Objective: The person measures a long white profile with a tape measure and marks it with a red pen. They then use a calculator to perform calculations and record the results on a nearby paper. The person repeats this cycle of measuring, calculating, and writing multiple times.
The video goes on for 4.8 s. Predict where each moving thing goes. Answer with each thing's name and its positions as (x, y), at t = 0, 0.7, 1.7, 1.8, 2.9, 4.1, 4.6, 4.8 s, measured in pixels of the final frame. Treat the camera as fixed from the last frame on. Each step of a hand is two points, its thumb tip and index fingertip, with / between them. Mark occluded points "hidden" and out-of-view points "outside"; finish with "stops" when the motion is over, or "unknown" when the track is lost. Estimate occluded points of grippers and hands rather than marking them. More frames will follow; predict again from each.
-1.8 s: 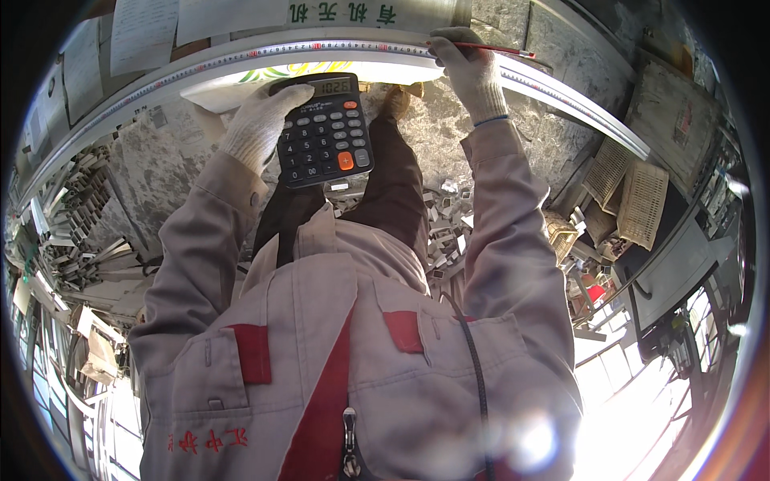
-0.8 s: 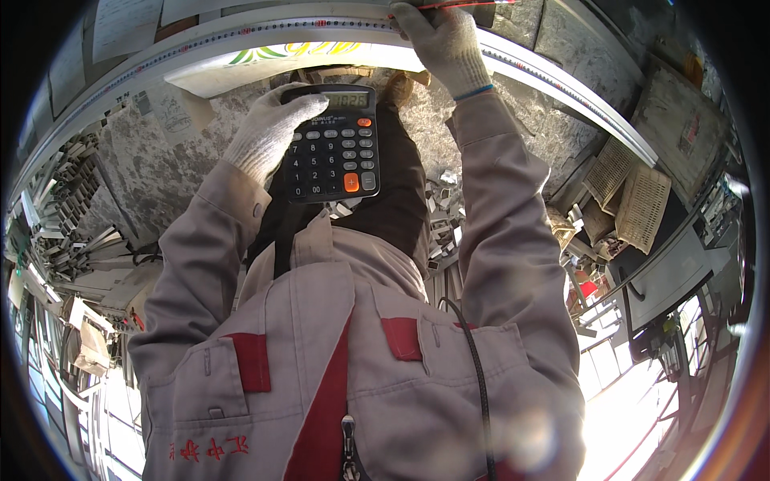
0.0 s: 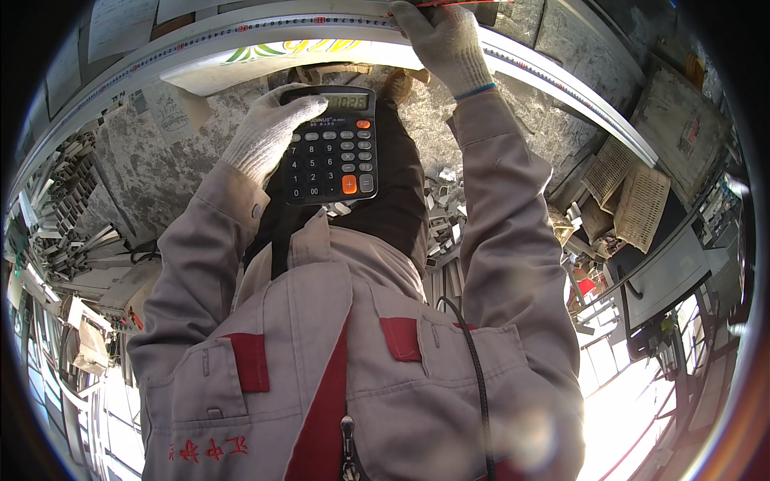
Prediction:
black calculator: (328, 144) (329, 143) (321, 143) (320, 143) (324, 137) (393, 133) (399, 127) (392, 123)
red pencil: (455, 4) (455, 5) (462, 22) (463, 22) (471, 60) (458, 217) (419, 218) (433, 229)
left hand: (318, 100)/(320, 95) (319, 98)/(321, 95) (310, 97)/(311, 94) (310, 98)/(311, 95) (312, 93)/(314, 90) (395, 88)/(387, 82) (399, 89)/(399, 85) (391, 84)/(386, 79)
right hand: (398, 8)/(402, 8) (396, 8)/(402, 9) (401, 12)/(404, 10) (401, 11)/(404, 9) (418, 37)/(415, 29) (431, 174)/(433, 171) (394, 194)/(390, 196) (399, 202)/(401, 204)

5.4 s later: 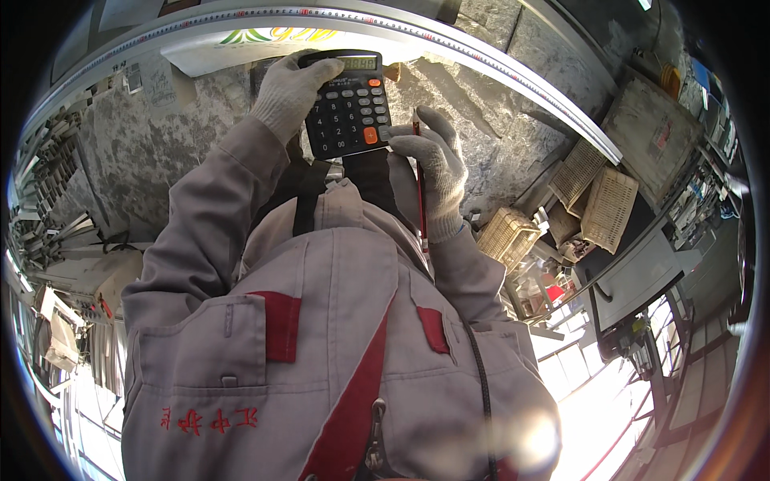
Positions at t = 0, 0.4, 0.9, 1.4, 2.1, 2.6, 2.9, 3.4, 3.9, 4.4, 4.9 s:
black calculator: (344, 105) (347, 104) (351, 104) (374, 116) (384, 131) (317, 113) (294, 111) (284, 106) (327, 110) (338, 126) (315, 146)
red pencil: (421, 183) (437, 178) (443, 177) (473, 178) (509, 201) (468, 227) (440, 244) (443, 238) (468, 229) (466, 237) (441, 244)
right hand: (397, 146)/(396, 145) (419, 143)/(419, 139) (423, 141)/(426, 132) (448, 143)/(456, 135) (493, 168)/(498, 157) (455, 186)/(451, 170) (425, 200)/(424, 189) (422, 189)/(422, 186) (457, 187)/(454, 187) (446, 196)/(448, 189) (406, 211)/(410, 193)

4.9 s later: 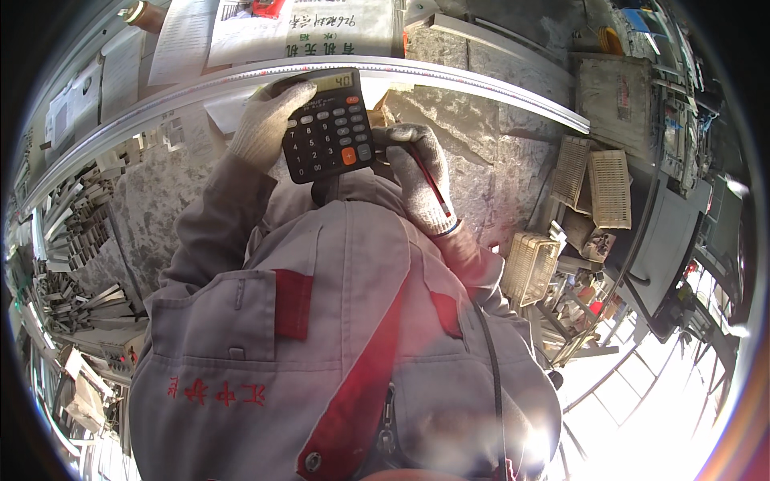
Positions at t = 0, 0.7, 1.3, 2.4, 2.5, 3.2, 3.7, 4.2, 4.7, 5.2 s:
red pencil: (425, 172) (426, 171) (426, 166) (430, 173) (430, 174) (418, 180) (411, 187) (417, 184) stops
left hand: (308, 87)/(316, 82) (300, 94)/(309, 82) (299, 94)/(307, 81) (309, 81)/(317, 74) (309, 80)/(317, 73) (307, 76)/(315, 72) (317, 83)/(324, 80) (319, 83)/(325, 80) stops
right hand: (392, 153)/(390, 138) (389, 152)/(385, 135) (390, 147)/(382, 127) (396, 154)/(395, 137) (396, 154)/(395, 137) (398, 151)/(390, 143) (387, 157)/(381, 152) (394, 158)/(389, 155) (396, 150)/(397, 148) (396, 152)/(396, 149)

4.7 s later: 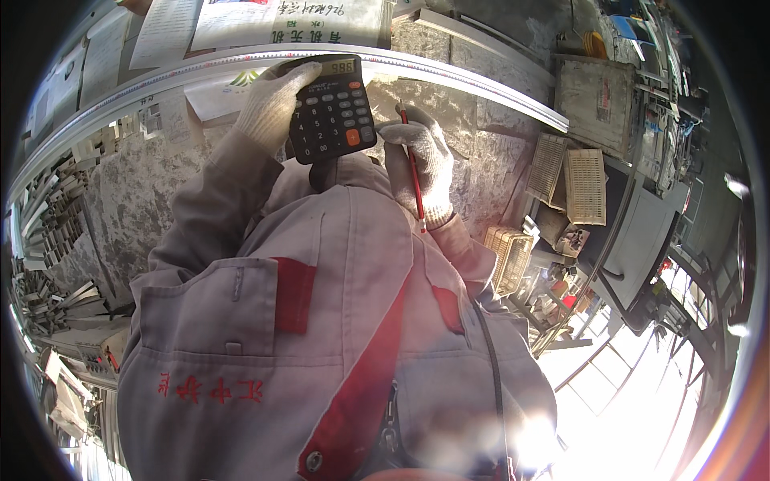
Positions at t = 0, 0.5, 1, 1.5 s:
red pencil: (413, 167) (410, 170) (392, 168) (387, 163)
right hand: (386, 138)/(390, 135) (386, 140)/(388, 136) (372, 145)/(366, 138) (362, 144)/(359, 137)

